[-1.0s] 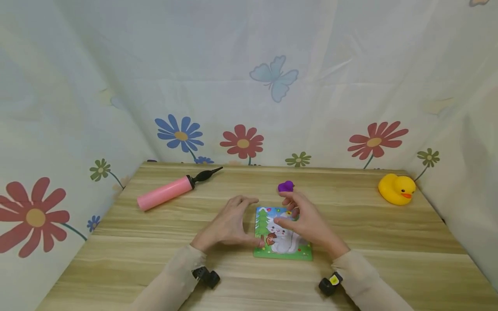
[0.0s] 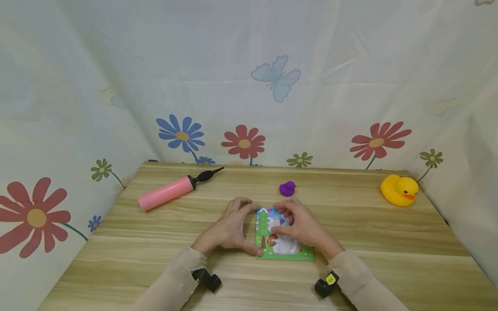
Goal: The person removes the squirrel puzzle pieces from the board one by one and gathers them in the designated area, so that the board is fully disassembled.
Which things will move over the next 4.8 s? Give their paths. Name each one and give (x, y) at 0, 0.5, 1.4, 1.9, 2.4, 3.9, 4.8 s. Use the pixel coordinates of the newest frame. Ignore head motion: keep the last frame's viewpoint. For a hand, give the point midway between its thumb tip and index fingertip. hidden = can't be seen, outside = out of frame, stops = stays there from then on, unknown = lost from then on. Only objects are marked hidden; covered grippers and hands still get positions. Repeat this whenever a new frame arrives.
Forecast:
puzzle piece with treetop and sky: (268, 218) (267, 217) (268, 216) (268, 217) (271, 212) (352, 192) (362, 219)
right hand: (267, 217) (266, 218) (266, 217) (267, 216) (269, 212) (348, 190) (357, 214)

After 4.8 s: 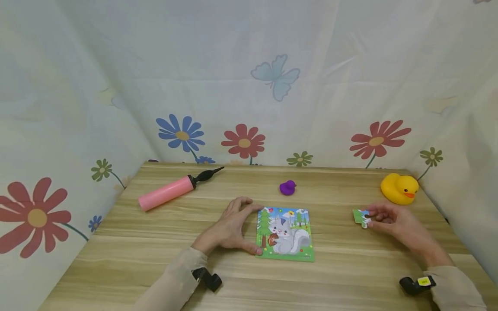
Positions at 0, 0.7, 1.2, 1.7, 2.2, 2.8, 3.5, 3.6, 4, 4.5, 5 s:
right hand: (357, 213) (355, 215) (356, 213) (355, 193) (338, 188) (311, 186) (292, 192) (291, 194) (278, 205) (270, 219) (267, 225)

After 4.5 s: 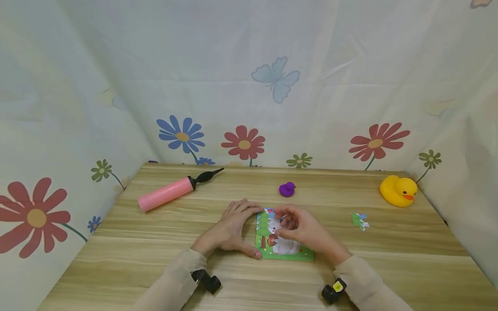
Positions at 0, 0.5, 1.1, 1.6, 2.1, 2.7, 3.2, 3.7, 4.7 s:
puzzle piece with squirrel face: (270, 229) (270, 229) (270, 229) (270, 229) (269, 228) (270, 228) (270, 227) (271, 228) (293, 205)
right hand: (270, 220) (267, 226) (265, 231) (265, 229) (265, 229) (265, 228) (266, 228) (266, 227) (287, 205)

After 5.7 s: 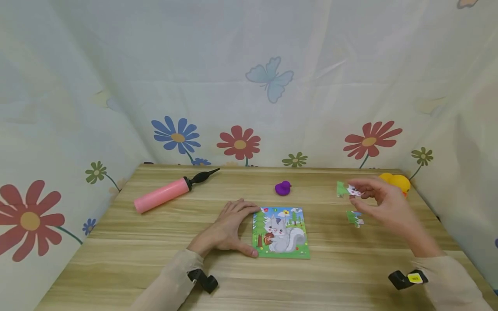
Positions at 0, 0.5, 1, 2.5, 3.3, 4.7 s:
puzzle piece with squirrel face: (349, 190) (362, 206) (364, 233) (363, 241) stops
right hand: (341, 192) (356, 207) (356, 231) (354, 236) (361, 220) (294, 192)

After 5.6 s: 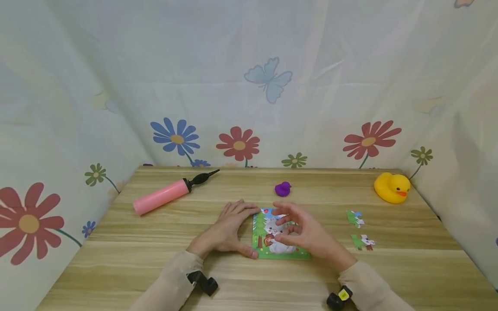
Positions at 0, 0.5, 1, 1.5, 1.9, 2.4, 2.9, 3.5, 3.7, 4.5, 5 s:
puzzle piece with trunk and acorn: (265, 244) (265, 244) (265, 244) (265, 244) (264, 243) (264, 242) (265, 242) (265, 242) (266, 239) (295, 215) (332, 205)
right hand: (268, 218) (264, 229) (260, 238) (260, 241) (260, 241) (260, 240) (259, 240) (260, 240) (261, 237) (283, 213) (324, 203)

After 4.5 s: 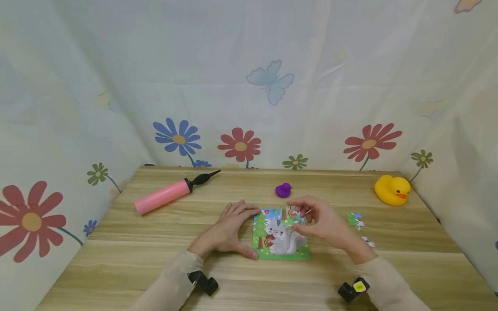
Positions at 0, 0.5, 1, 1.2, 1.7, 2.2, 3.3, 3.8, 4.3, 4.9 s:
puzzle piece with trunk and acorn: (296, 216) (332, 206) (359, 226) (365, 237) (373, 262) (371, 268) (373, 270) (372, 270) (372, 270) hidden
right hand: (284, 214) (324, 205) (351, 223) (358, 231) (364, 256) (363, 262) (363, 261) (373, 228) (348, 205) (299, 189)

